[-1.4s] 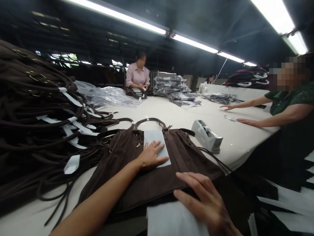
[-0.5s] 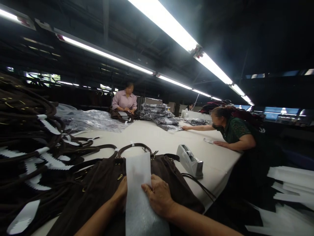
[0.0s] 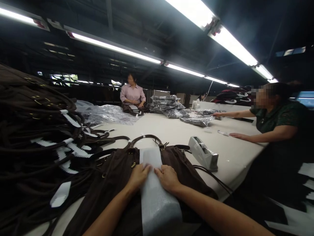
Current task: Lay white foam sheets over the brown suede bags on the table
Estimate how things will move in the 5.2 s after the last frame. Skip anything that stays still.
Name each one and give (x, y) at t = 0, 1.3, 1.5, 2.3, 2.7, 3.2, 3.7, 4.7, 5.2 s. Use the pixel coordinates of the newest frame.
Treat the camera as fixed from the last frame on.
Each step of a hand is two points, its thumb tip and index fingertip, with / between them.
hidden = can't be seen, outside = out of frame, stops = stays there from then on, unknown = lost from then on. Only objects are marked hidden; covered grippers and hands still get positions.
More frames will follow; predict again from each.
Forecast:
white foam sheet: (156, 189) (158, 187) (158, 186) (157, 187) (157, 192) (158, 189) (159, 181) (155, 171) (154, 170)
left hand: (156, 168)/(152, 170) (156, 166)/(151, 169) (153, 164)/(150, 167) (149, 164)/(147, 167) (149, 162)/(145, 160) (155, 176)/(154, 167) (160, 180)/(156, 166) (157, 179)/(159, 168) (157, 179)/(159, 168)
right hand: (156, 168)/(159, 175) (169, 191)/(172, 196) (171, 192)/(172, 197) (154, 167)/(154, 170) (153, 167)/(153, 169) (157, 165)/(154, 165) (156, 160)/(155, 156) (216, 142)/(217, 146) (220, 164)/(222, 170)

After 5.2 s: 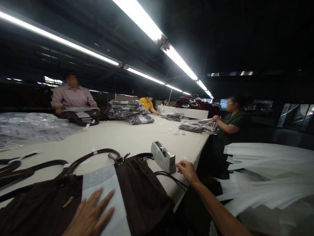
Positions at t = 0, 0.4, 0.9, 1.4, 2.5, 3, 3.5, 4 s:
white foam sheet: (105, 200) (108, 221) (108, 228) (113, 228) (107, 228) (110, 227) (110, 212) (107, 201)
right hand: (177, 166)/(179, 171) (149, 168)/(150, 172) (101, 176)/(102, 178) (107, 181)/(107, 181) (123, 178)/(124, 180) (108, 199)/(105, 195) (128, 157)/(125, 154) (168, 152)/(170, 156)

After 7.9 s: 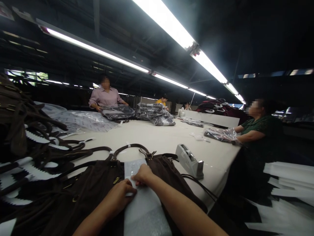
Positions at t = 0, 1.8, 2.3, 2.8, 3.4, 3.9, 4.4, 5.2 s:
white foam sheet: (143, 200) (143, 185) (142, 185) (141, 185) (146, 207) stops
left hand: (131, 198)/(139, 197) (132, 193)/(137, 191) unknown
right hand: (133, 180)/(135, 180) (197, 154)/(198, 159) (200, 154)/(202, 157) (206, 167)/(207, 172) (163, 168)/(163, 172) (144, 165)/(144, 166) (140, 171)/(144, 170) (143, 177)/(142, 169)

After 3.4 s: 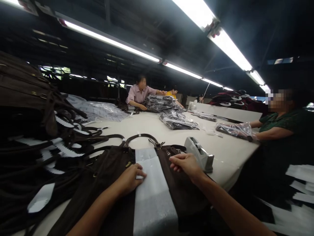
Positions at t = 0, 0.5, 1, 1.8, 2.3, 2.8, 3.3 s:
brown suede bag: (142, 186) (142, 186) (142, 186) (142, 186) (142, 186) (146, 189) (146, 194)
left hand: (141, 181)/(147, 177) (141, 182)/(148, 179) (141, 182)/(148, 179) (142, 183)/(148, 178) (142, 182)/(147, 177) (139, 206)/(146, 192) (152, 222)/(161, 201)
right hand: (170, 157)/(170, 161) (152, 153)/(152, 155) (148, 159)/(152, 158) (151, 164)/(150, 157) (162, 163)/(160, 156) (218, 219)/(214, 202) (214, 201)/(206, 195)

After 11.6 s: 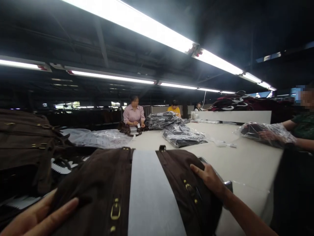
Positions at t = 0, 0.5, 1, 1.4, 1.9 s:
brown suede bag: (140, 193) (144, 161) (141, 159) (140, 148) (144, 146)
white foam sheet: (151, 191) (146, 160) (141, 157) (137, 148) (141, 147)
right hand: (190, 163)/(186, 163) (167, 151)/(169, 147) (145, 176)/(141, 169) (145, 156)/(143, 151) unknown

